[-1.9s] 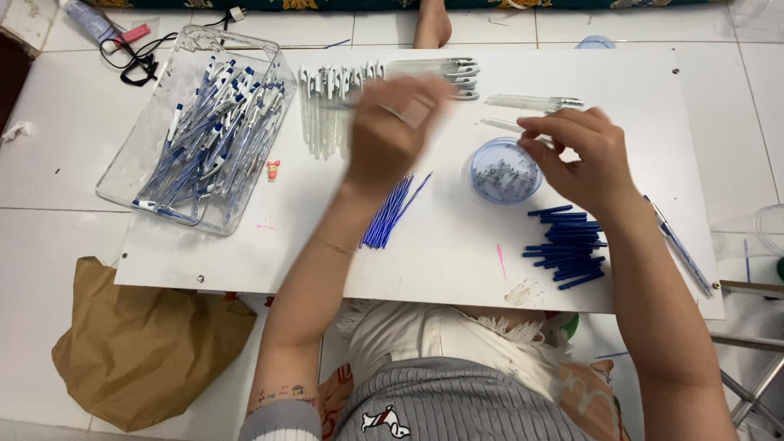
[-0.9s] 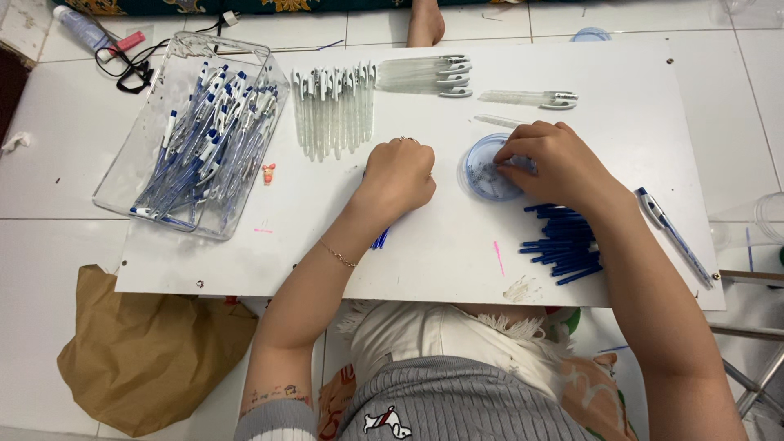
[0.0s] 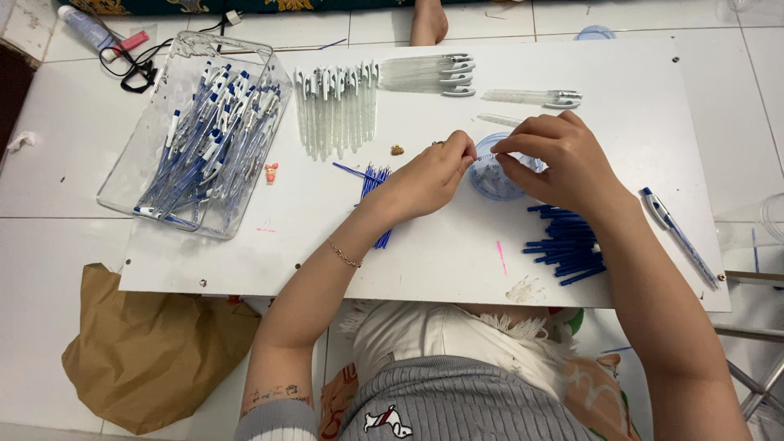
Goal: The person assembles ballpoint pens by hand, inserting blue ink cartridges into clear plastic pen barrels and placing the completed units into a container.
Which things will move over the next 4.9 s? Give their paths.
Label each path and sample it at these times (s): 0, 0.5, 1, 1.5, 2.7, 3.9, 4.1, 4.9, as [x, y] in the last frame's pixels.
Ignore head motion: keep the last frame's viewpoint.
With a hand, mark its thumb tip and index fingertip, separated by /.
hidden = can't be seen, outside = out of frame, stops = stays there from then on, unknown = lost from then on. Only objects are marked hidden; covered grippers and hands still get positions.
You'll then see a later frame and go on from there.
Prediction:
clear pen barrel with white clip: [505, 120] [505, 120] [525, 123] [564, 94] [461, 120] [445, 128] [444, 138] [439, 144]
thin blue ink cartridge: [475, 157] [478, 157] [475, 152] [479, 148] [432, 68] hidden hidden hidden
dark blue pen plunger: [543, 207] [543, 207] [543, 207] [543, 207] [545, 205] [520, 170] [538, 142] [521, 139]
left hand: [465, 158]/[465, 164] [466, 155]/[468, 163] [465, 152]/[467, 156] [473, 153]/[468, 161] [452, 110]/[464, 95] [481, 139]/[470, 116] [488, 148]/[484, 131] [488, 147]/[479, 129]
right hand: [499, 153]/[497, 152] [496, 154]/[498, 154] [540, 139]/[538, 123] [543, 109]/[540, 106] [543, 217]/[550, 207] [526, 179]/[523, 175] [532, 142]/[529, 140] [530, 139]/[534, 137]

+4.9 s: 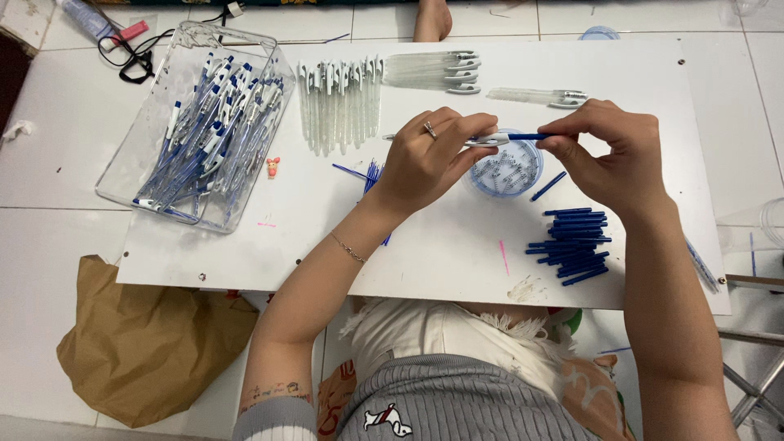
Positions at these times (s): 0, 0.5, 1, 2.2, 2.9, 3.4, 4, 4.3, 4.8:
clear pen barrel with white clip: [451, 138] [455, 143] [410, 106] hidden hidden hidden hidden hidden hidden
left hand: [497, 144]/[489, 125] [500, 152]/[492, 130] [449, 102]/[477, 114] [422, 188]/[419, 189] [473, 155]/[470, 157] [476, 156]/[475, 159] [475, 152]/[476, 158] [472, 151]/[473, 156] [480, 154]/[480, 154]
right hand: [539, 136]/[543, 135] [518, 148]/[523, 147] [517, 147]/[522, 133] [516, 163]/[511, 153] [502, 152]/[497, 151] [503, 152]/[498, 152] [506, 148]/[502, 150] [509, 147]/[505, 149] [493, 154]/[492, 150]

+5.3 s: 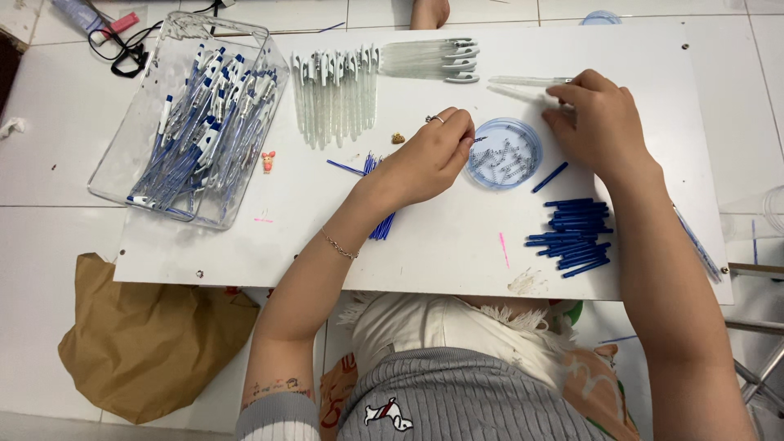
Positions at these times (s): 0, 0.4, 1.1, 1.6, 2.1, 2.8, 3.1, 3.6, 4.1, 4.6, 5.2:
clear pen barrel with white clip: [533, 96] [583, 72] [508, 127] [469, 118] [469, 104] [454, 124] [447, 125] [445, 124] [449, 132] [449, 130] [245, 22]
thin blue ink cartridge: [477, 140] [481, 134] [473, 180] [421, 34] [477, 84] hidden hidden hidden hidden hidden hidden
dark blue pen plunger: [550, 178] [550, 178] [550, 178] [550, 178] [548, 151] [539, 127] [521, 133] [528, 129] [520, 136] [517, 132] hidden
left hand: [467, 139]/[466, 146] [468, 136]/[468, 144] [483, 139]/[512, 131] [452, 93]/[470, 83] [463, 105]/[488, 86] [486, 131]/[503, 107] [492, 129]/[503, 114] [491, 130]/[493, 112] [494, 136]/[494, 123] [497, 143]/[497, 116] [262, 67]/[280, 14]
right hand: [549, 112]/[548, 91] [555, 90]/[550, 89] [515, 119]/[508, 136] [560, 186]/[552, 167] [562, 161]/[558, 159] [542, 127]/[549, 124] [530, 133]/[532, 135] [536, 130]/[544, 126] [525, 132]/[531, 138] [523, 125]/[521, 129] [504, 157]/[493, 144]

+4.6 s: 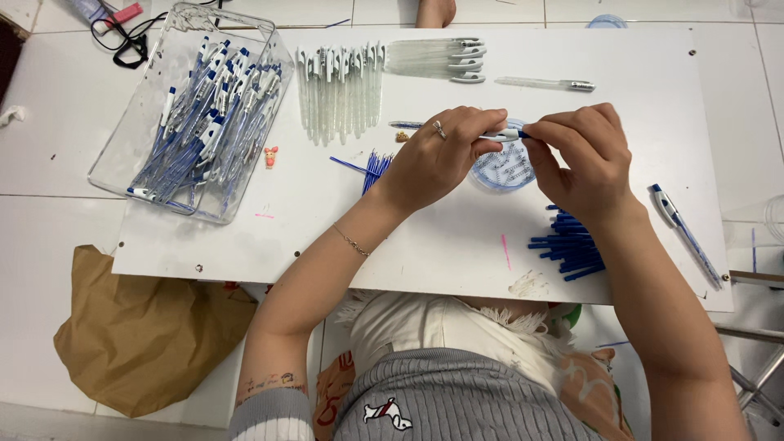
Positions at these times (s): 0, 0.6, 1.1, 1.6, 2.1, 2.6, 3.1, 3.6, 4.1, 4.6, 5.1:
clear pen barrel with white clip: [456, 130] [253, 16] hidden hidden hidden hidden hidden hidden hidden hidden hidden
clear pen barrel with white clip: [545, 83] [545, 83] [545, 83] [545, 83] [545, 83] [545, 83] [545, 83] [545, 83] [559, 79] [640, 49] [552, 80]
thin blue ink cartridge: [355, 167] [355, 167] [355, 167] [373, 177] [434, 162] [444, 162] [448, 162] [457, 162] [510, 78] [547, 110] [510, 147]
left hand: [503, 144]/[504, 117] [268, 61]/[288, 8] [291, 62]/[290, 49] [353, 174]/[364, 167] [414, 163]/[415, 165] [425, 163]/[423, 164] [430, 163]/[430, 164] [443, 158]/[445, 158] [484, 103]/[483, 101] [502, 133]/[501, 135] [503, 131]/[531, 103]
right hand: [529, 126]/[527, 131] [508, 159]/[498, 144] [508, 159]/[503, 153] [520, 155]/[526, 158] [505, 152]/[496, 149] [508, 146]/[498, 142] [507, 146]/[498, 145] [481, 165]/[479, 120] [581, 88]/[579, 82] [623, 60]/[610, 60] [542, 97]/[536, 104]

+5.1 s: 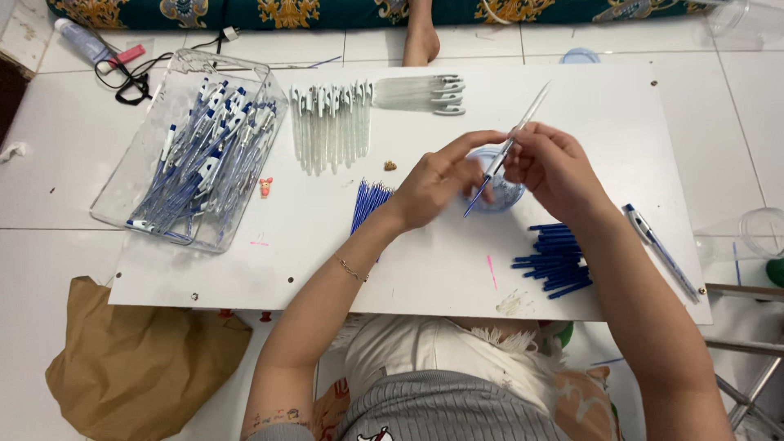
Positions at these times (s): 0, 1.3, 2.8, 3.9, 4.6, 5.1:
clear pen barrel with white clip: [526, 119] [472, 149] [452, 165] [334, 138] [148, 184] [186, 144]
dark blue pen plunger: [548, 227] [554, 211] [516, 168] hidden hidden hidden
pile of dark blue pen plungers: [556, 261] [556, 261] [556, 261] [556, 261] [556, 250] [551, 227]
left hand: [481, 166]/[506, 141] [463, 144]/[480, 142] [482, 157]/[492, 163] [361, 132]/[359, 124] [156, 179]/[143, 175] [193, 144]/[189, 133]
right hand: [518, 133]/[513, 139] [566, 219]/[553, 211] [509, 173]/[506, 155] [575, 204]/[581, 131] [527, 297]/[516, 229] [544, 242]/[524, 215]

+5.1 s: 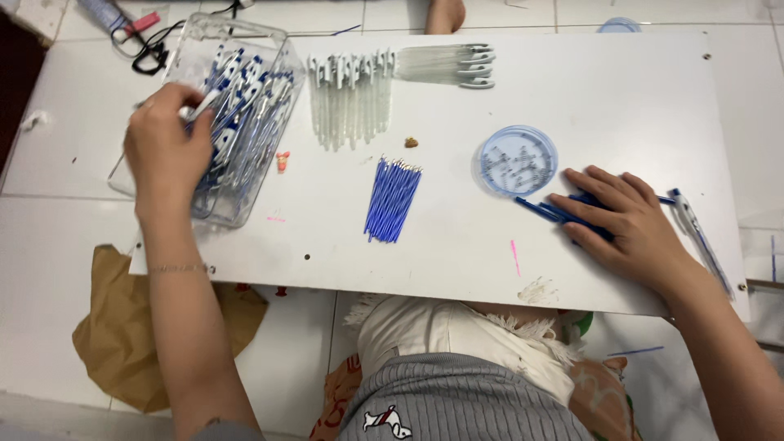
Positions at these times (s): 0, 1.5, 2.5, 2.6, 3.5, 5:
dark blue pen plunger: hidden [548, 216] [493, 177] [510, 167] [525, 128] hidden
pile of dark blue pen plungers: [581, 213] [581, 118] stops
left hand: [204, 113]/[199, 101] [529, 208]/[524, 218] [451, 188]/[483, 181] [461, 183]/[508, 168] [391, 190]/[404, 190] [462, 141]/[465, 148]
right hand: [571, 228]/[551, 199] [598, 98]/[591, 69] [632, 205]/[660, 185] [564, 212]/[559, 167] [530, 134]/[530, 130] [494, 174]/[492, 167]

